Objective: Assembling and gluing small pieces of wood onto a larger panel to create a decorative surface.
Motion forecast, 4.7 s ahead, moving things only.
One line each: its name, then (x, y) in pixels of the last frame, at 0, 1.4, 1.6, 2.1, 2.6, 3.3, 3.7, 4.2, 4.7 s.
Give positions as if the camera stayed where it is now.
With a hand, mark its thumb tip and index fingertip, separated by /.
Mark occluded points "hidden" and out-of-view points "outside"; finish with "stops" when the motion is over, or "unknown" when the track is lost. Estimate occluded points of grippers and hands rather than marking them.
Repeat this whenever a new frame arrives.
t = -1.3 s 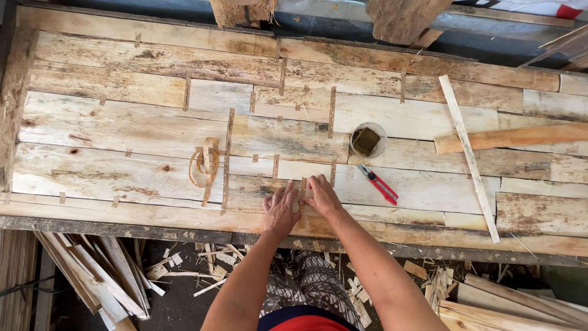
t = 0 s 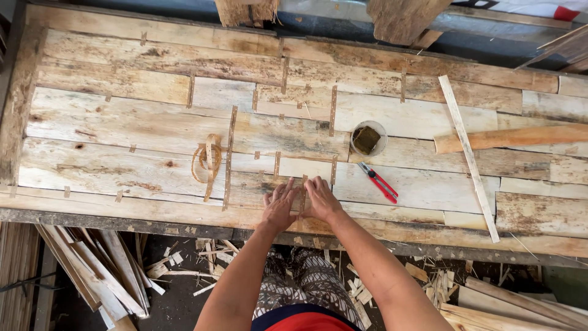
left hand: (297, 220)/(298, 188) (296, 210)/(297, 184) (297, 209)/(290, 182) (296, 211)/(289, 183) (296, 210)/(290, 181) (299, 226)/(295, 228) (303, 226)/(297, 229) (308, 227)/(302, 229) (323, 241)/(317, 243)
right hand: (301, 220)/(307, 187) (300, 187)/(312, 186) (298, 185)/(313, 187) (296, 181)/(311, 186) (300, 188)/(311, 182) (300, 218)/(308, 193) (300, 205)/(311, 196) (297, 215)/(313, 197) (298, 216)/(312, 198)

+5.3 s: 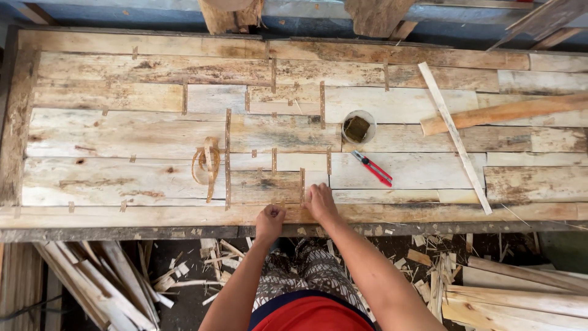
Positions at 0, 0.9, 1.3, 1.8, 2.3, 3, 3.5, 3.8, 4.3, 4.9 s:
small piece of brown paper tape: (274, 212) (316, 204) (338, 188) (361, 137) (356, 129) (354, 127) (359, 121) (362, 137) (336, 191) (328, 190)
left hand: (283, 213)/(280, 215) (313, 209)/(308, 209) (336, 190)/(333, 190) (357, 140)/(354, 139) (357, 143)/(354, 127) (356, 143)/(351, 127) (347, 141)/(344, 132) (323, 178)/(321, 167) (317, 209)/(320, 191) (318, 207)/(320, 191)
right hand: (302, 205)/(311, 197) (324, 207)/(323, 201) (344, 184)/(344, 185) (367, 135)/(368, 133) (358, 132)/(359, 129) (356, 128)/(361, 127) (361, 120)/(365, 119) (362, 135)/(365, 135) (337, 187)/(342, 187) (328, 186)/(331, 185)

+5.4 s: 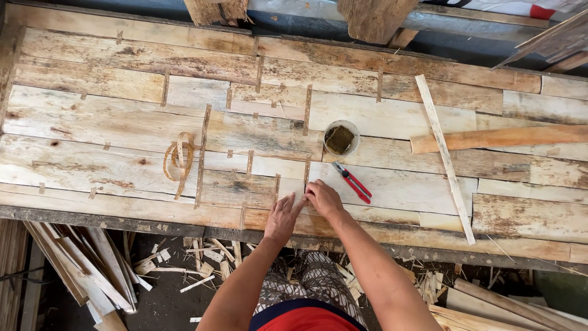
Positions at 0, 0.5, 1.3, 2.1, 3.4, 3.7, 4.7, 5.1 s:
left hand: (291, 218)/(304, 199) (287, 220)/(304, 201) (289, 220)/(304, 201) (290, 220)/(303, 204) (293, 219)/(299, 202) (293, 219)/(299, 203) (295, 216)/(296, 213) (297, 206)/(296, 199)
right hand: (304, 196)/(309, 196) (302, 196)/(309, 195) (302, 195)/(308, 194) (301, 195)/(312, 193) (301, 207)/(312, 194) (299, 211)/(311, 194) (300, 208)/(313, 192) (304, 197)/(311, 191)

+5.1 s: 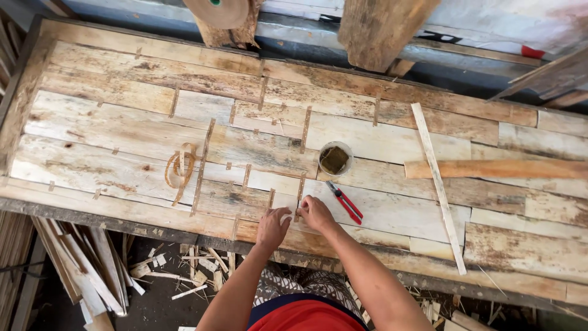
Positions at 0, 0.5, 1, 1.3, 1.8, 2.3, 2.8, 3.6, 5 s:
clear plastic cup with sponge: (335, 159) (335, 159) (335, 159) (335, 159) (335, 159) (335, 159) (335, 159) (396, 174) (397, 171)
long narrow pale wood strip: (439, 188) (439, 188) (439, 188) (439, 188) (439, 188) (431, 182) (414, 153) stops
loose coil of brown paper tape: (180, 169) (180, 169) (184, 157) (257, 157) (366, 182) (379, 194) (354, 199) (350, 200) (375, 204)
left hand: (289, 220)/(289, 213) (237, 187)/(235, 183) (212, 177)/(204, 164) (266, 178)/(268, 169) (367, 197)/(369, 192) (380, 209)/(379, 203) (352, 211)/(350, 206) (353, 213)/(348, 206) (366, 201)/(367, 198)
right hand: (298, 211)/(305, 206) (280, 186)/(280, 190) (268, 182)/(270, 180) (309, 190)/(310, 189) (430, 211)/(440, 204) (447, 203)/(448, 196) (362, 173)/(365, 162) (407, 184)/(416, 181) (377, 197)/(378, 183)

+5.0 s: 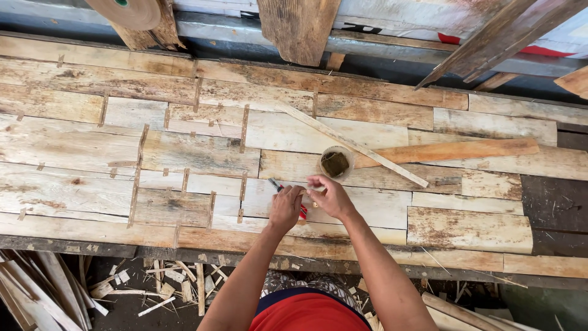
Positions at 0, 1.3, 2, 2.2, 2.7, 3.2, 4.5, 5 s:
loose coil of brown paper tape: (306, 196) (317, 204) (351, 206) (342, 206) (357, 203) (356, 200) (359, 211) (359, 211)
long strip of brown paper tape: hidden hidden hidden hidden hidden hidden (301, 178) (338, 164)
left hand: (300, 194)/(302, 191) (321, 196)/(321, 197) (342, 189)/(344, 177) (328, 188)/(328, 186) (359, 192)/(359, 191) (359, 188)/(359, 195) (293, 184)/(294, 186) (322, 175)/(320, 176)
right hand: (310, 189)/(311, 176) (325, 195)/(329, 193) (381, 171)/(376, 169) (393, 167)/(385, 169) (400, 157)/(392, 166) (396, 155)/(392, 160) (302, 181)/(301, 183) (339, 162)/(343, 166)

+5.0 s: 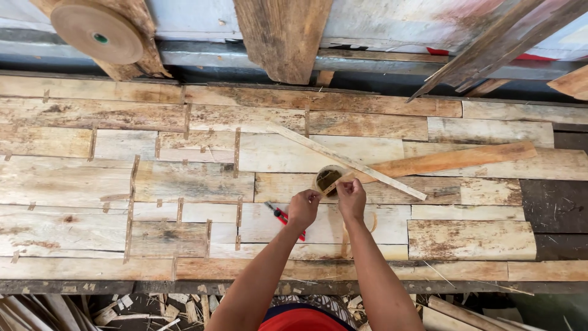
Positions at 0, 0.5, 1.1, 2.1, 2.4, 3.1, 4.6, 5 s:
long strip of brown paper tape: (334, 184) (339, 181) (333, 183) (309, 202) (307, 203) (306, 207) (310, 211) (293, 204)
left hand: (319, 197)/(318, 196) (324, 184)/(318, 178) (319, 187)/(318, 179) (290, 218)/(286, 208) (286, 219)/(282, 212) (288, 222)/(284, 218) (291, 230)/(288, 227) (279, 229)/(277, 229)
right hand: (336, 181)/(340, 185) (328, 181)/(345, 180) (331, 184)/(346, 181) (329, 181)/(341, 183) (330, 181)/(338, 184) (328, 182)/(338, 182) (334, 185)/(339, 185) (310, 171)/(314, 171)

